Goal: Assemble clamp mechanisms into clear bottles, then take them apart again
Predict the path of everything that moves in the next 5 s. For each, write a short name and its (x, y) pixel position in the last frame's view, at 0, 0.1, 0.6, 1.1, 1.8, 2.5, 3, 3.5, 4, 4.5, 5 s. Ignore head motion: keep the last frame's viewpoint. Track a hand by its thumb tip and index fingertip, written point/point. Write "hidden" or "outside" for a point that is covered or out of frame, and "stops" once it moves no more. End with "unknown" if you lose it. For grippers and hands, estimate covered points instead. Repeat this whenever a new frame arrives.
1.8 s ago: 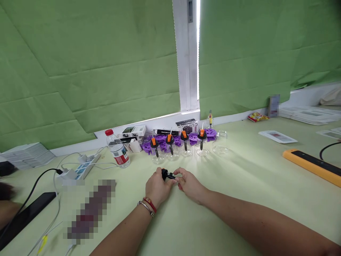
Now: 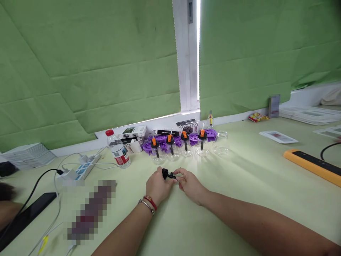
black pump cap with metal spout: (165, 174) (165, 174) (165, 173) (160, 174) (157, 174) (160, 176) (158, 180) (155, 171) stops
black pump cylinder: (173, 176) (173, 176) (173, 177) (173, 180) (178, 184) (178, 184) (188, 178) (194, 174) stops
small metal spring: hidden hidden hidden hidden (188, 177) (184, 169) hidden hidden hidden hidden (192, 165)
orange pump lever: hidden hidden hidden hidden hidden (159, 171) (154, 174) (149, 177) stops
left hand: (173, 179)/(164, 175) (173, 179)/(164, 175) (173, 179)/(164, 175) (172, 180)/(159, 174) (163, 175)/(156, 175) (161, 177)/(160, 174) (163, 176)/(163, 166) (188, 184)/(186, 179) (188, 179)/(189, 180) (181, 176)/(183, 180) (185, 173)/(188, 170)
right hand: (177, 179)/(174, 175) (177, 178)/(174, 175) (178, 177)/(175, 174) (177, 182)/(177, 179) (190, 179)/(188, 177) (183, 171)/(182, 171) (194, 181)/(192, 181) (198, 174)/(195, 173) (201, 174)/(198, 171) (199, 174)/(197, 171) (196, 166)/(193, 166)

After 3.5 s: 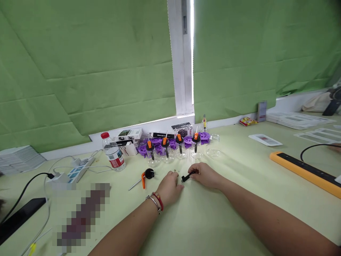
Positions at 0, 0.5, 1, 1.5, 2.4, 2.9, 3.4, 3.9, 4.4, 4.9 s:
left hand: (182, 186)/(180, 181) (182, 180)/(183, 182) (176, 178)/(177, 182) (179, 175)/(182, 172) (185, 181)/(189, 181) (184, 181)/(190, 181) (185, 181)/(190, 180) stops
right hand: (192, 176)/(189, 175) (194, 175)/(192, 173) (193, 176)/(191, 173) (191, 168)/(187, 168) (189, 168)/(182, 165) (187, 168)/(183, 165) (186, 169)/(186, 165) (188, 166)/(185, 161) (189, 169)/(186, 170) (190, 167)/(190, 170)

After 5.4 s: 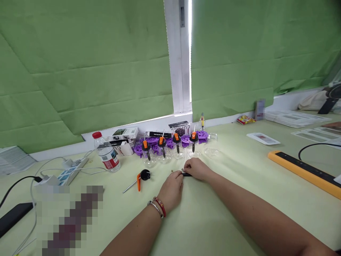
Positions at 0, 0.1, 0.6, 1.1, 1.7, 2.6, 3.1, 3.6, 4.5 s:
black pump cap with metal spout: (145, 175) (145, 175) (146, 180) (147, 185) (154, 194) (144, 197) (142, 195) (134, 180) (138, 181)
orange pump lever: (139, 181) (139, 181) (144, 180) (150, 179) (152, 181) (157, 188) (140, 207) (141, 189) (146, 189)
thin metal piston rod: hidden hidden hidden hidden hidden (162, 185) (162, 183) (164, 179) (165, 173)
left hand: (182, 183)/(188, 179) (182, 183)/(188, 179) (157, 167)/(147, 163) (158, 194)/(151, 182) (163, 221)/(161, 190) (152, 203)/(156, 181) (145, 186)/(157, 182) (129, 167)/(141, 168) (147, 175)/(145, 173)
right hand: (185, 169)/(186, 172) (184, 169)/(186, 172) (184, 164)/(190, 171) (171, 173)/(173, 177) (158, 187)/(165, 189) (165, 185)/(165, 186) (165, 180)/(163, 182) unknown

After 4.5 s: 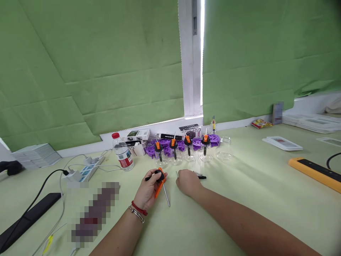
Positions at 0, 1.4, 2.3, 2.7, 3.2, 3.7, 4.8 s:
black pump cap with metal spout: (159, 176) (138, 170) (144, 176) (138, 178) stops
orange pump lever: (160, 187) (171, 190) (169, 183) stops
black pump head with orange lever: (206, 140) (206, 140) (206, 140) (207, 137) (169, 182) (163, 181) (160, 178)
clear plastic bottle: (205, 155) (205, 155) (205, 155) (207, 151) (184, 218) (173, 218) (167, 212)
black pump cylinder: (205, 151) (205, 151) (205, 151) (196, 165) (184, 185) (169, 209) (166, 207)
small brass nozzle tip: hidden hidden hidden hidden (178, 161) (184, 166) (183, 165)
left hand: (161, 173)/(158, 172) (141, 165)/(139, 166) (147, 170)/(142, 165) (152, 169)/(147, 163) (175, 181)/(172, 173) (168, 179)/(169, 175) (163, 174)/(167, 174)
right hand: (180, 178)/(181, 181) (168, 191)/(169, 186) (202, 142)/(211, 130) (202, 144)/(207, 139) (171, 202)/(174, 192) (180, 161)/(186, 170) (182, 165)/(185, 167)

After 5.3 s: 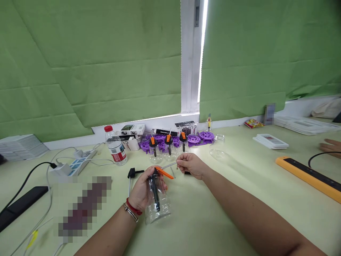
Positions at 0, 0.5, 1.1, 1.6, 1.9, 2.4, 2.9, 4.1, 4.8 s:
black pump head with orange lever: (154, 173) (147, 170) (147, 170) (145, 177) (146, 175) (146, 174) (142, 175) (145, 176) (151, 179)
clear plastic bottle: (157, 204) (155, 198) (156, 197) (167, 188) (167, 183) (170, 179) (168, 175) (207, 149) (206, 145)
black pump cylinder: (157, 201) (154, 194) (157, 194) (164, 186) (156, 179) (166, 178) (158, 171) (163, 175) (165, 179)
left hand: (155, 169)/(160, 170) (149, 166)/(152, 169) (149, 165)/(153, 167) (148, 165)/(150, 168) (145, 162)/(149, 172) (142, 166)/(147, 169) (140, 160)/(144, 170) (143, 162)/(148, 170) (155, 168)/(153, 166)
right hand: (176, 160)/(178, 163) (181, 171)/(179, 175) (172, 170)/(173, 174) (166, 180)/(166, 180) (165, 201)/(161, 170) (173, 175)/(168, 158) (174, 185)/(166, 188) (204, 154)/(212, 145) (170, 180)/(175, 190)

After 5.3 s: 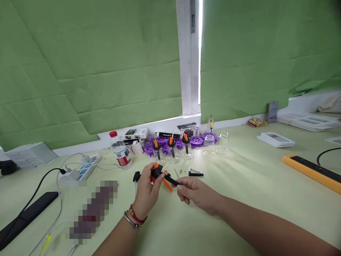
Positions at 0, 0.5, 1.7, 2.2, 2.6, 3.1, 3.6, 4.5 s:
black pump head with orange lever: (157, 172) (162, 174) (163, 184) (165, 182) (174, 177) (173, 174) (173, 172) (173, 170)
black pump cylinder: (172, 181) (174, 186) (176, 186) (181, 184) (189, 179) (188, 176) (188, 174) (187, 173)
left hand: (161, 176)/(158, 164) (175, 190)/(163, 168) (176, 187)/(168, 183) (177, 186)/(171, 185) (186, 181)/(181, 182) (185, 177)/(181, 179) (185, 175)/(181, 176) (184, 174)/(181, 175)
right hand: (177, 185)/(179, 195) (177, 190)/(181, 203) (179, 186)/(184, 195) (185, 185)/(178, 180) (193, 182)/(185, 174) (192, 178)/(185, 175) stops

